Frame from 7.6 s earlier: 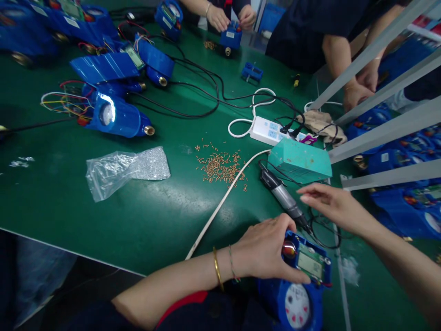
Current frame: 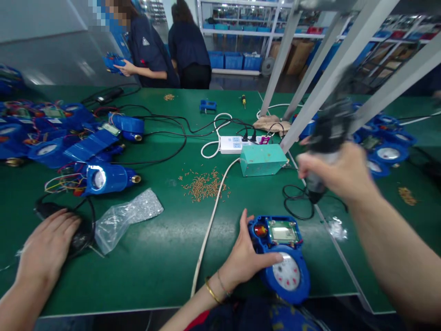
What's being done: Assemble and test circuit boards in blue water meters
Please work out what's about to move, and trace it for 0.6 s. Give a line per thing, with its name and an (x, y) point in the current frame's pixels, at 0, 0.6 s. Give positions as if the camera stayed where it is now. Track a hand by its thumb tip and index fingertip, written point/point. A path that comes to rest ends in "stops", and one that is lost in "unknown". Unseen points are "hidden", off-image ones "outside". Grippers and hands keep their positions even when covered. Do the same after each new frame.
left hand: (282, 260)/(247, 211) (283, 258)/(275, 238)

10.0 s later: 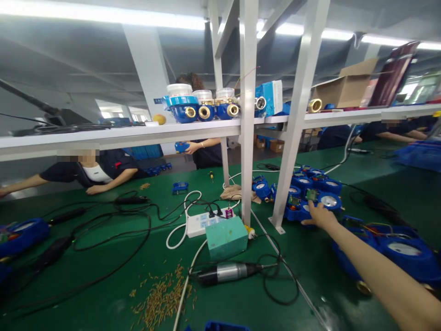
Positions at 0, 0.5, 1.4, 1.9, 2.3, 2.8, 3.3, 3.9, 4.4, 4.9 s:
blue water meter with open housing: (222, 327) (222, 327) outside outside stops
LCD circuit board in blue holder: hidden outside (213, 301) (220, 285) (225, 284) (222, 285) (227, 281) (228, 282) (221, 295) (215, 284)

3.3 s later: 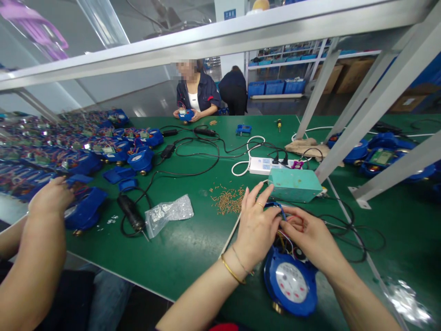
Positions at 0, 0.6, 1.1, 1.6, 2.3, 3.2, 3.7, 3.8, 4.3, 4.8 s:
LCD circuit board in blue holder: (274, 210) (275, 210) (267, 214) (264, 207) (259, 198) (280, 209) stops
left hand: (277, 216)/(284, 213) (277, 216)/(281, 218) (254, 214)/(257, 217) outside unknown

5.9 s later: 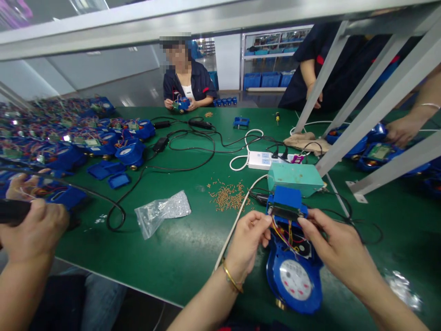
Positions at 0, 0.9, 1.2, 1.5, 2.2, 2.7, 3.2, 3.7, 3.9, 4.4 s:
LCD circuit board in blue holder: (287, 205) (298, 210) (301, 212) (305, 214) (313, 215) stops
left hand: (275, 214)/(271, 222) (287, 222)/(275, 226) (284, 229)/(282, 234) (290, 228)/(288, 233) (295, 227)/(290, 232) (294, 227)/(287, 230) (291, 225)/(294, 235) (292, 227)/(294, 234) (288, 228)/(291, 235) (294, 230)/(287, 236)
right hand: (300, 219)/(298, 221) (308, 235)/(310, 228) (311, 239)/(313, 230) (315, 240)/(317, 232) (326, 238)/(325, 240) (323, 240)/(324, 239) stops

